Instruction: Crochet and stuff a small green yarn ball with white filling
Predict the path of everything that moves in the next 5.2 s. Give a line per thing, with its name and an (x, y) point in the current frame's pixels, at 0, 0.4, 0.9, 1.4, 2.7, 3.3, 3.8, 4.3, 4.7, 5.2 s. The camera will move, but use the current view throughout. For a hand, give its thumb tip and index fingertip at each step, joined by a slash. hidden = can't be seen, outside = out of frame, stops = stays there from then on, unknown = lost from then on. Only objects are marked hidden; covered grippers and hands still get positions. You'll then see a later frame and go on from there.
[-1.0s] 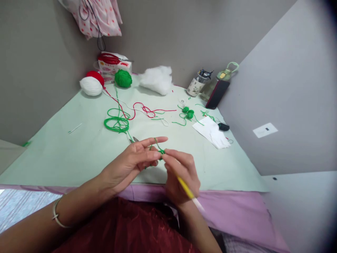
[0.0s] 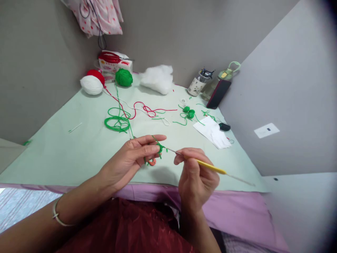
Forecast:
yellow-handled crochet hook: (207, 166) (200, 159) (206, 173) (179, 192) (197, 160) (197, 168) (197, 153) (209, 173) (193, 193) (201, 181)
small green crochet piece: (160, 148) (166, 154) (163, 154) (165, 153) (167, 157) (164, 152) (166, 154) (164, 156) (164, 153) (163, 153)
left hand: (165, 148)/(168, 139) (166, 154)/(168, 141) (164, 153)/(167, 142) (167, 153)/(169, 140) (168, 153)/(170, 140) (167, 149)/(171, 140) (167, 156)/(169, 137) (166, 154)/(169, 140) stops
right hand: (187, 157)/(180, 153) (185, 153)/(177, 152) (182, 164)/(174, 160) (171, 166)/(163, 160) (176, 155)/(169, 151) (180, 156)/(174, 152) (187, 150)/(179, 149) (187, 165)/(179, 158) (174, 173)/(170, 163) (179, 166)/(172, 160)

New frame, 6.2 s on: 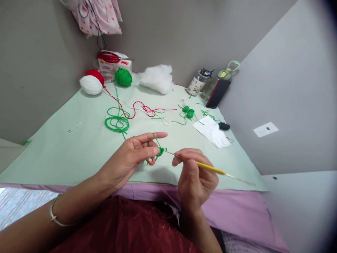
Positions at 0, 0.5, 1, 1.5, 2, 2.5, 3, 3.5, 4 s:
yellow-handled crochet hook: (208, 167) (196, 172) (198, 154) (202, 183) (207, 165) (200, 161) (206, 162) (200, 153) (190, 196)
small green crochet piece: (160, 151) (165, 151) (164, 154) (162, 154) (163, 154) (165, 156) (160, 148) (164, 154) (163, 153)
left hand: (163, 148)/(167, 135) (167, 149)/(171, 140) (165, 153)/(169, 139) (163, 153)/(167, 141) (164, 151)/(167, 137) (167, 156)/(170, 138) (164, 148)/(167, 140) (165, 152)/(169, 139) (165, 151)/(166, 138)
right hand: (188, 158)/(180, 155) (178, 159)/(172, 153) (185, 151)/(177, 150) (181, 169)/(172, 161) (188, 158)/(178, 155) (185, 156)/(177, 155) (187, 153)/(179, 150) (189, 151)/(178, 151) (169, 171)/(166, 161)

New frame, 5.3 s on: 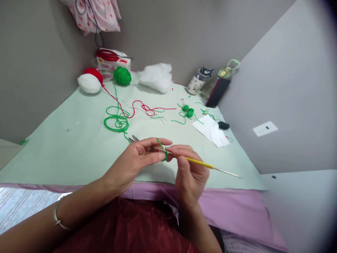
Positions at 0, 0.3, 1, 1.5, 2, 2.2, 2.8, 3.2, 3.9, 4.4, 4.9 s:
yellow-handled crochet hook: (197, 162) (199, 154) (180, 188) (208, 164) (176, 185) (206, 159) (204, 157) (175, 191) (198, 173) (201, 155) (205, 189)
left hand: (167, 152)/(170, 142) (165, 154)/(168, 140) (167, 151)/(169, 140) (165, 150)/(167, 135) (168, 151)/(170, 138) stops
right hand: (182, 155)/(175, 153) (188, 152)/(179, 151) (170, 164)/(165, 157) (192, 158)/(182, 155) (168, 161)/(164, 155) (190, 154)/(182, 153) (191, 155)/(181, 153) (168, 166)/(163, 159) (179, 160)/(174, 154) (190, 152)/(180, 151) (184, 174)/(176, 163)

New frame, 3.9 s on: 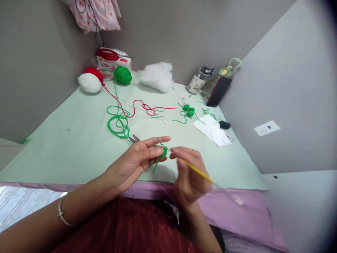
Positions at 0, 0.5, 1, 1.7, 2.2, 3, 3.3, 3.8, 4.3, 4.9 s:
yellow-handled crochet hook: (199, 171) (202, 153) (206, 188) (194, 181) (174, 184) (189, 155) (181, 158) (179, 164) (170, 166) (171, 145)
small green crochet piece: (164, 152) (166, 155) (166, 154) (164, 153) (165, 149) (162, 153) (150, 145) (151, 150) (145, 149) (152, 132)
left hand: (167, 148)/(171, 139) (167, 153)/(170, 138) (168, 153)/(171, 138) (166, 149)/(170, 139) (168, 150)/(170, 136) (159, 154)/(161, 139) (145, 144)/(153, 139) (155, 153)/(157, 135) (142, 140)/(141, 150) (154, 129)/(151, 139)
right hand: (180, 159)/(174, 153) (191, 151)/(180, 150) (184, 173)/(176, 161) (177, 164)/(170, 156) (167, 161)/(163, 153) (167, 149)/(168, 149) (158, 150)/(156, 149) (151, 152)/(151, 151) (149, 151)/(152, 153) (150, 138)/(156, 139)

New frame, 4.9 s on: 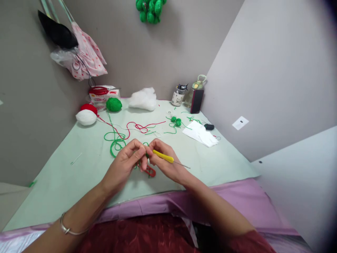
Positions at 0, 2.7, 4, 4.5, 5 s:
yellow-handled crochet hook: (163, 156) (137, 150) stops
small green crochet piece: (146, 149) hidden (145, 138) (148, 140) (150, 142)
right hand: (146, 154)/(151, 154) (140, 147)/(141, 146) (149, 140)/(146, 143) (150, 138)/(147, 141) (149, 140)/(150, 141)

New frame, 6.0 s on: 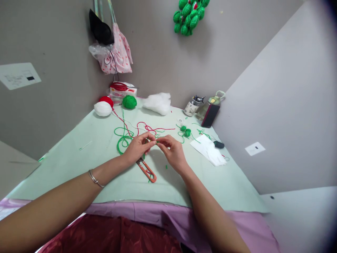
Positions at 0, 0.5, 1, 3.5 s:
small green crochet piece: (157, 141) (157, 141) (155, 143) (149, 140)
left hand: (158, 143)/(155, 144) (159, 143)/(156, 144) (157, 143)/(155, 138) (154, 138)/(150, 137)

